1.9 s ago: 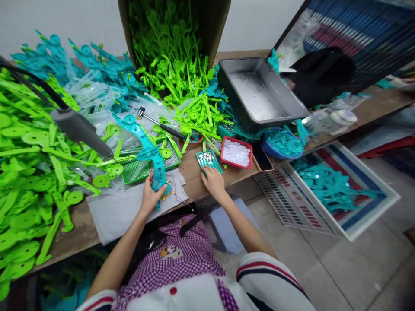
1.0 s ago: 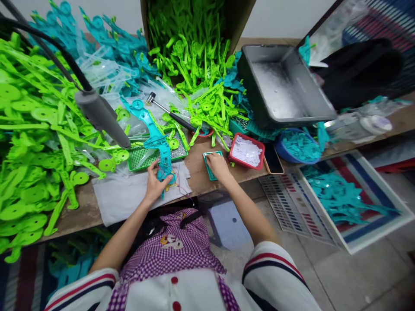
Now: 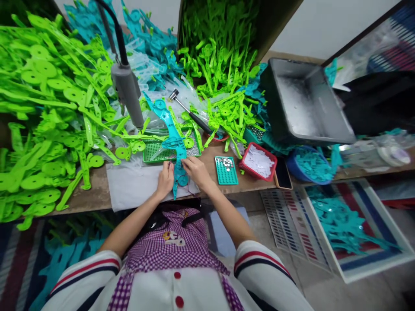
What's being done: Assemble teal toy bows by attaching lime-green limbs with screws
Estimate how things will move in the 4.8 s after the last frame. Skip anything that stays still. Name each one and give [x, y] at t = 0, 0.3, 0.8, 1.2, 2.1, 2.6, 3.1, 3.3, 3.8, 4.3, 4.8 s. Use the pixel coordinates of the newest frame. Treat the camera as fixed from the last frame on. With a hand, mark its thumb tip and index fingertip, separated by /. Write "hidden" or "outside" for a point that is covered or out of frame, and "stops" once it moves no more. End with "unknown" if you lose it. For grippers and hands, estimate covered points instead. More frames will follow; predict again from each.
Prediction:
teal toy bow body with LED wires: [174, 140] [175, 140] [174, 139] [175, 141] [175, 141] [176, 141] [175, 141] [175, 141] [177, 149] [266, 137] [174, 166]
left hand: [171, 162]/[172, 167] [171, 162]/[172, 167] [171, 161]/[171, 167] [172, 162]/[172, 168] [171, 162]/[171, 169] [171, 162]/[172, 168] [171, 163]/[171, 168] [176, 165]/[172, 167] [177, 189]/[179, 184] [148, 202]/[149, 202] [163, 228]/[163, 235]
right hand: [181, 162]/[178, 162] [188, 154]/[186, 149] [185, 159]/[184, 155] [183, 161]/[182, 156] [220, 160]/[218, 162] [182, 164]/[178, 164] [183, 170]/[177, 164] [189, 168]/[186, 159] [189, 166]/[186, 164] [224, 174]/[223, 173] [217, 183]/[208, 178]

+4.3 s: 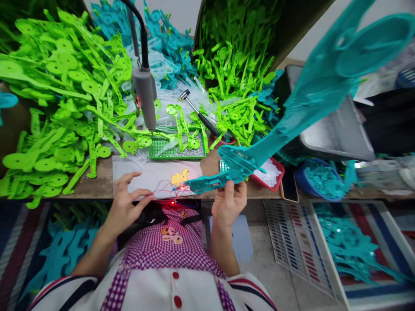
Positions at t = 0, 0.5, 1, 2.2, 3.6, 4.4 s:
teal toy bow body with LED wires: [276, 143] [178, 164] [165, 172] stops
left hand: [149, 196]/[150, 196] [161, 223]/[161, 230] [152, 181]/[151, 187] [177, 184]/[176, 182] [100, 192]/[101, 191] [149, 176]/[149, 191]
right hand: [228, 177]/[227, 175] [219, 185]/[211, 179] [185, 172]/[181, 172] [178, 184]/[175, 187] [242, 180]/[236, 182] [159, 180]/[159, 186]

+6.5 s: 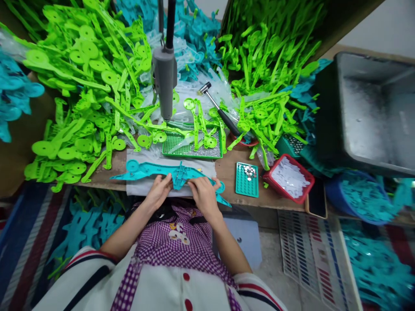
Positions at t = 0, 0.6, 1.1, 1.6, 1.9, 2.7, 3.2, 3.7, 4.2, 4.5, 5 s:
left hand: [173, 173]/[168, 176] [174, 174]/[166, 179] [177, 178]/[171, 177] [177, 170]/[175, 170] [171, 166]/[170, 167] [166, 161]/[164, 162] [176, 158]/[175, 159] [177, 161]/[174, 162] [174, 158]/[171, 160] [133, 149]/[132, 153] [118, 153]/[117, 156]
right hand: [189, 181]/[187, 183] [187, 178]/[185, 180] [184, 177]/[183, 179] [181, 174]/[181, 179] [184, 174]/[182, 173] [181, 178]/[181, 174] [182, 179]/[179, 176] [184, 180]/[179, 178] [185, 183]/[179, 179] [186, 190]/[185, 171] [193, 196]/[194, 193]

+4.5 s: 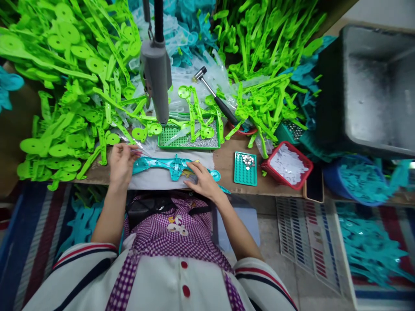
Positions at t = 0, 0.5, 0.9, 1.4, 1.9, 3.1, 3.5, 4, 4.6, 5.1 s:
teal toy bow body with LED wires: [176, 166] [175, 166] [175, 166] [172, 175] [177, 161] [185, 163] [187, 164] [191, 161] stops
lime-green bow limb: hidden hidden hidden hidden hidden hidden [51, 160] [109, 154] [145, 163] [127, 156]
left hand: [128, 142]/[126, 147] [112, 147]/[111, 151] [108, 154]/[110, 153] [115, 161]/[119, 161] [121, 168]/[124, 167] [94, 114]/[88, 112] [29, 147]/[42, 156] [78, 155]/[78, 167] [102, 155]/[105, 155] [119, 175]/[122, 175]
right hand: [184, 182]/[183, 164] [192, 188]/[193, 185] [199, 179]/[197, 179] [209, 171]/[213, 174] [238, 134]/[242, 136] [181, 184]/[176, 178] [148, 170]/[144, 169] [146, 164]/[142, 142] [149, 180]/[156, 168] [122, 181]/[138, 170]

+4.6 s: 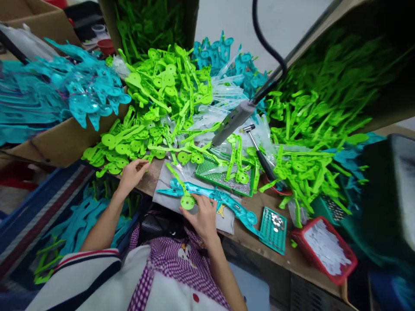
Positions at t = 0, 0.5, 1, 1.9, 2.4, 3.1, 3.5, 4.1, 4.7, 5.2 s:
lime-green bow limb: [180, 183] [169, 172] [155, 174] [151, 166] hidden hidden [143, 172] stops
lime-green bow limb: hidden hidden hidden hidden hidden [129, 129] [177, 208] [206, 183] [179, 179] [176, 176]
left hand: [150, 164]/[150, 163] [151, 184]/[153, 185] [155, 212]/[162, 210] [151, 156]/[148, 149] unknown
right hand: [181, 202]/[189, 193] [159, 194]/[173, 188] [131, 190]/[147, 181] [169, 207]/[167, 204] [165, 208]/[166, 208] [169, 199]/[161, 190] [193, 230]/[184, 214] [229, 206]/[217, 203] [192, 201]/[185, 194] [184, 195]/[180, 188]

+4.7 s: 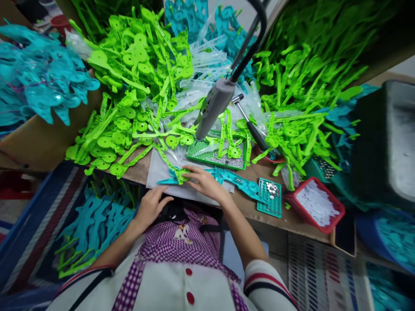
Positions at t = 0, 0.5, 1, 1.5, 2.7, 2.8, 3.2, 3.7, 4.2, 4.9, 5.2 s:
lime-green bow limb: [171, 165] [168, 163] [167, 167] [166, 164] [165, 161] [164, 161] [161, 161] [160, 161] [160, 162] [164, 169] [162, 164]
left hand: [171, 196]/[171, 189] [170, 189]/[172, 185] [169, 190]/[171, 187] [171, 173]/[173, 169] [170, 172]/[173, 168] [172, 174]/[174, 170] [171, 176]/[172, 175] [171, 176]/[171, 176] [170, 177]/[171, 176] [159, 159]/[162, 158] [159, 159]/[162, 159]
right hand: [187, 184]/[179, 179] [179, 180]/[174, 174] [176, 186]/[173, 173] [180, 178]/[177, 181] [165, 156]/[167, 159] [162, 151]/[163, 154] [161, 155]/[162, 157] [161, 156]/[162, 158] [162, 156]/[162, 157] [164, 157]/[166, 159] [159, 162]/[160, 162]

